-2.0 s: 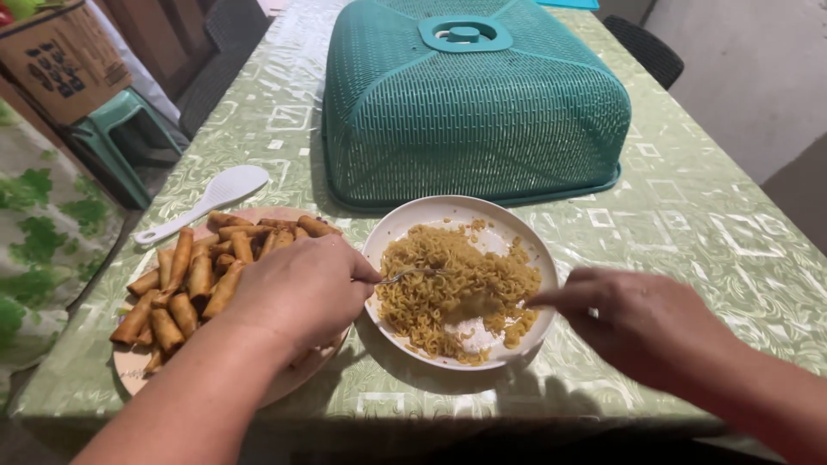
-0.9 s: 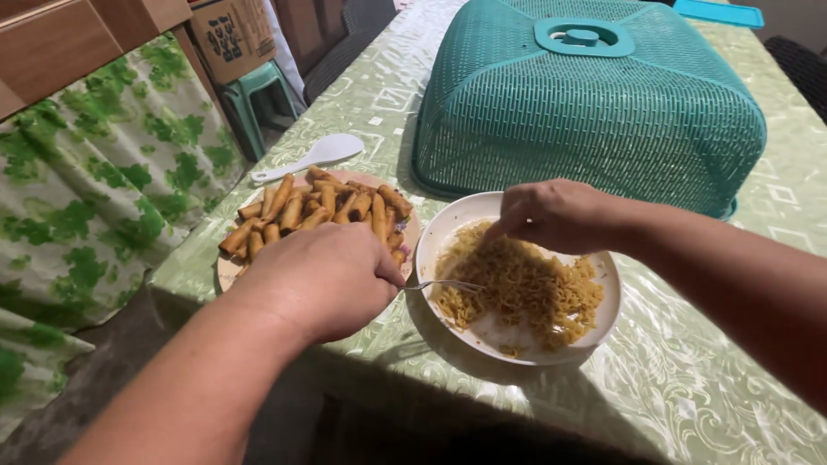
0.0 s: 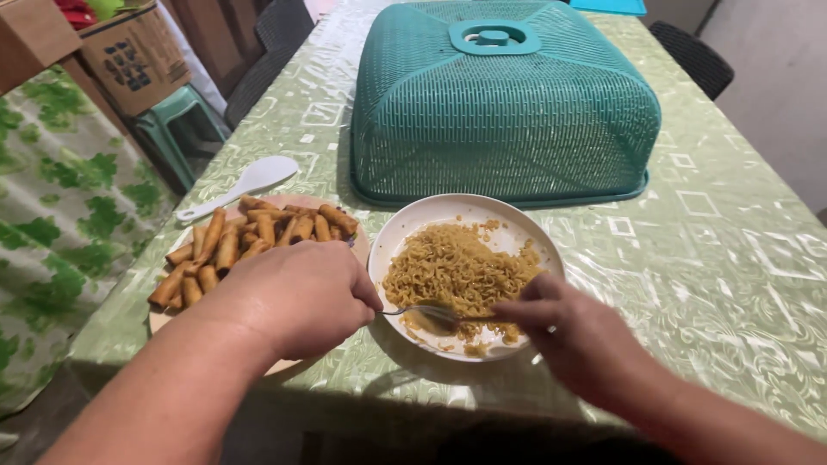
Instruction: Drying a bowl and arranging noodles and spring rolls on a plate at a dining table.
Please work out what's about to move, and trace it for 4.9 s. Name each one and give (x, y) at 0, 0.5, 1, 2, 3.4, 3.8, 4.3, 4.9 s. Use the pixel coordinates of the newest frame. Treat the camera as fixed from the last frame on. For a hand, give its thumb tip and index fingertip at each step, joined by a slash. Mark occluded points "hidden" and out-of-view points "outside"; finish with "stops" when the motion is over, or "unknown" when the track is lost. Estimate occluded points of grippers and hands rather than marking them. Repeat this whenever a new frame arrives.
metal fork: (411, 309) (409, 318) (424, 300) (431, 271) (429, 320) (462, 349) (474, 350) (452, 346)
metal spoon: (465, 319) (467, 337) (552, 246) (528, 284) (529, 262) (489, 215) (528, 269) (539, 275)
pile of yellow noodles: (460, 279) (471, 281) (468, 284) (478, 281) (480, 304) (487, 301) (501, 316) (501, 319)
left hand: (360, 313)/(376, 311) (358, 316)/(374, 318) (379, 304)/(396, 305) (397, 268)/(403, 267) (393, 331)/(397, 333) (425, 371)/(434, 364) (424, 367)/(440, 364) (424, 357)/(441, 350)
right hand: (514, 326)/(488, 313) (512, 339)/(497, 330) (598, 240)/(582, 232) (557, 303)/(530, 292) (583, 281)/(556, 268) (528, 210)/(517, 211) (570, 247)/(552, 252) (573, 277)/(550, 275)

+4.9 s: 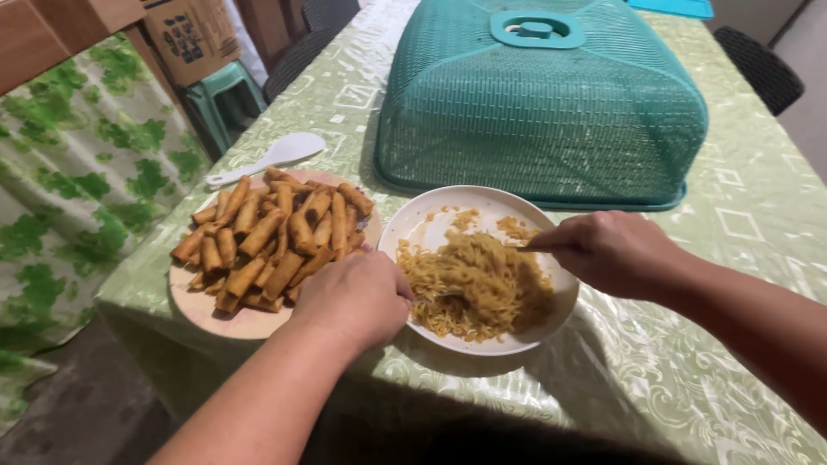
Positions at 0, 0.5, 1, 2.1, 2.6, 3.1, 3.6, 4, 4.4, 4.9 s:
metal fork: (420, 298) (404, 252) (434, 296) (391, 278) (393, 264) (422, 235) (424, 313) (427, 262) (411, 245) (434, 278)
metal spoon: (519, 249) (532, 238) (518, 257) (477, 193) (457, 209) (483, 240) (533, 224) (507, 259) (522, 254) (511, 265)
pile of yellow noodles: (473, 283) (465, 280) (471, 284) (464, 268) (455, 260) (455, 266) (471, 275) (464, 275) (463, 268) (468, 267)
left hand: (391, 303)/(410, 302) (371, 254)/(384, 252) (395, 300)/(406, 302) (353, 285)/(366, 289) (358, 265)/(373, 266) (371, 231)/(375, 221) (386, 308)/(399, 304) (409, 264)/(417, 258) (373, 245)/(388, 242) (392, 278)/(404, 282)
right hand: (552, 254)/(531, 250) (582, 278)/(556, 244) (570, 296)/(534, 265) (508, 194)/(498, 188) (502, 211)/(477, 207) (530, 264)/(506, 240) (571, 236)/(557, 230) (558, 292)/(536, 265) (572, 296)/(544, 257) (565, 285)/(538, 267)

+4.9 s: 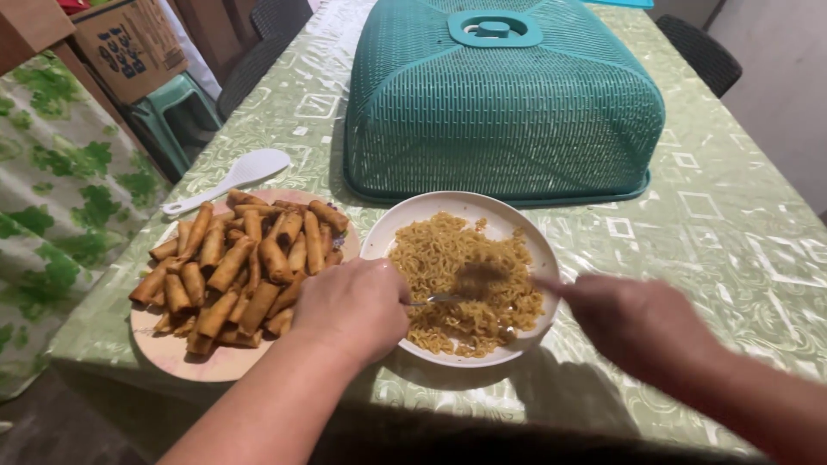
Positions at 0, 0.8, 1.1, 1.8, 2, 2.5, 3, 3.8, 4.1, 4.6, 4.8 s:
metal fork: (430, 300) (372, 287) (379, 282) (404, 276) (402, 277) (383, 267) (391, 275) (378, 279) (366, 289) (369, 246) (373, 246)
metal spoon: (504, 275) (427, 232) (452, 254) (481, 270) (453, 292) (506, 341) (498, 211) (517, 222) (543, 304) (492, 270) (460, 346)
pile of yellow noodles: (463, 283) (464, 284) (462, 289) (456, 296) (458, 291) (462, 289) (459, 285) (447, 283) (451, 279) (442, 277) (445, 273)
left hand: (387, 306)/(399, 307) (330, 301)/(347, 297) (342, 296)/(354, 293) (375, 287)/(383, 293) (373, 283)/(383, 289) (344, 271)/(357, 272) (349, 279)/(366, 281) (330, 284)/(346, 284) (316, 292)/(318, 293) (331, 254)/(340, 256) (337, 256)/(344, 256)
right hand: (560, 290)/(531, 273) (459, 216)/(441, 221) (480, 235)/(460, 242) (531, 307)/(518, 282) (511, 322)/(494, 298) (573, 333)/(558, 327) (542, 183)/(531, 196) (543, 190)/(565, 188) (571, 281)/(564, 283) (529, 283)/(520, 287) (483, 345)/(477, 343)

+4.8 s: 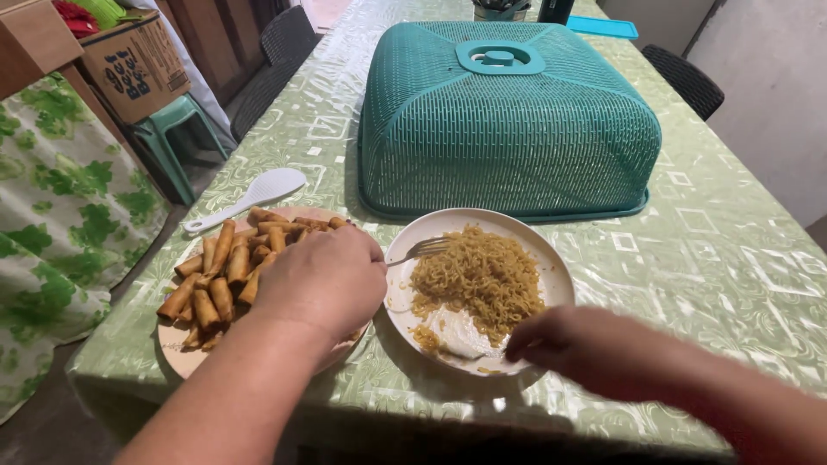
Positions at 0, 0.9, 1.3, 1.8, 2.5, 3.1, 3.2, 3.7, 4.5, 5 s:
metal fork: (408, 256) (415, 292) (395, 304) (407, 293) (422, 278) (432, 295) (447, 310) (431, 297) (431, 288) (421, 290)
metal spoon: (490, 353) (545, 263) (504, 226) (508, 250) (512, 258) (477, 214) (446, 208) (453, 220) (495, 278) (508, 243)
pile of yellow noodles: (477, 282) (473, 270) (459, 281) (463, 285) (459, 290) (460, 282) (455, 277) (457, 270) (471, 273) (467, 274)
left hand: (376, 266)/(378, 266) (380, 300)/(375, 300) (355, 313)/(358, 314) (388, 319)/(399, 318) (393, 292)/(403, 301) (398, 318)/(408, 315) (417, 328)/(427, 325) (388, 313)/(395, 313) (385, 300)/(386, 304) (380, 291)/(381, 295)
right hand: (514, 352)/(505, 350) (567, 267)/(566, 272) (564, 222)/(545, 228) (529, 246)/(509, 248) (560, 282)/(533, 259) (514, 208)/(498, 209) (481, 201)/(471, 202) (485, 203)/(466, 207) (551, 289)/(516, 276) (556, 255)/(520, 240)

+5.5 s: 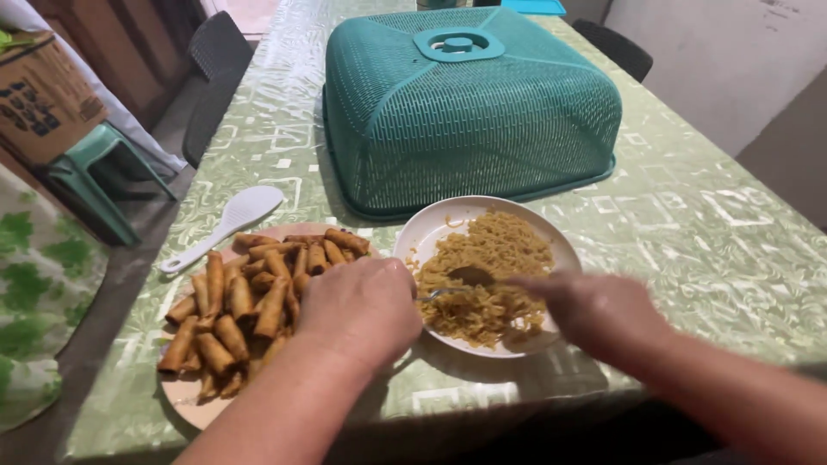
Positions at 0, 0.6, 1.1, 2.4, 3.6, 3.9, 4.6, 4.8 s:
metal fork: (434, 293) (398, 308) (410, 278) (430, 318) (455, 339) (452, 337) (454, 315) (454, 310)
metal spoon: (491, 280) (528, 276) (490, 293) (505, 224) (549, 279) (524, 284) (512, 258) (527, 257)
pile of yellow noodles: (485, 278) (473, 292) (453, 297) (487, 301) (476, 303) (482, 317) (500, 318) (487, 315)
left hand: (393, 299)/(393, 298) (365, 296)/(363, 291) (385, 282)/(395, 276) (389, 334)/(386, 322) (417, 358)/(425, 350) (412, 356)/(419, 346) (448, 339)/(432, 331) (428, 323)/(424, 316)
right hand: (540, 289)/(509, 282) (564, 281)/(540, 278) (545, 341)/(512, 296) (551, 236)/(521, 228) (615, 306)/(593, 285) (579, 299)/(552, 284) (549, 243)/(527, 248) (584, 264)/(559, 252)

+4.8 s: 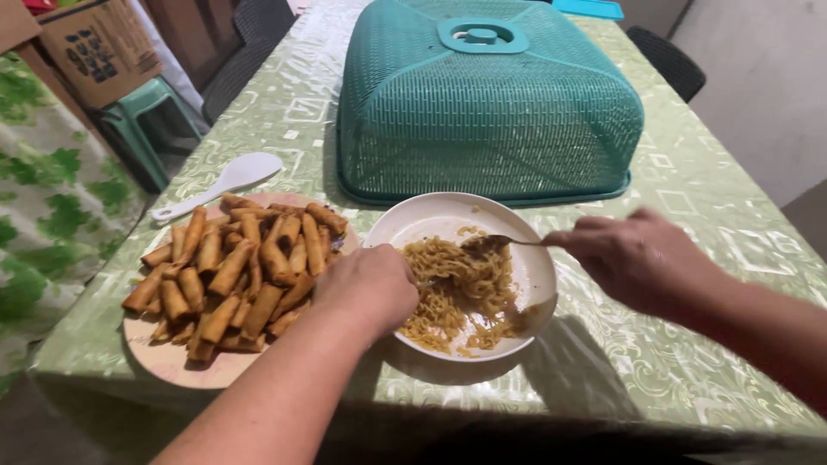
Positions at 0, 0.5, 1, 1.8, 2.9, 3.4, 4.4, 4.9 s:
metal fork: (429, 280) (424, 274) (395, 283) (392, 313) (406, 278) (434, 307) (380, 292) (358, 293)
metal spoon: (508, 242) (522, 261) (487, 265) (455, 256) (514, 241) (509, 265) (493, 291) (423, 229)
pile of yellow noodles: (460, 289) (470, 284) (451, 283) (467, 292) (475, 288) (471, 289) (453, 293) (443, 291)
left hand: (402, 287)/(402, 283) (395, 285)/(394, 281) (350, 292)/(358, 292) (345, 306)/(355, 305) (361, 283)/(375, 278) (393, 311)/(400, 305) (336, 305)/(348, 302) (308, 304)/(324, 301)
right hand: (560, 253)/(540, 240) (578, 280)/(554, 270) (532, 273)/(507, 266) (501, 243)/(483, 249) (568, 261)/(549, 250) (545, 270)/(522, 263) (538, 310)/(510, 296) (467, 224)/(452, 229)

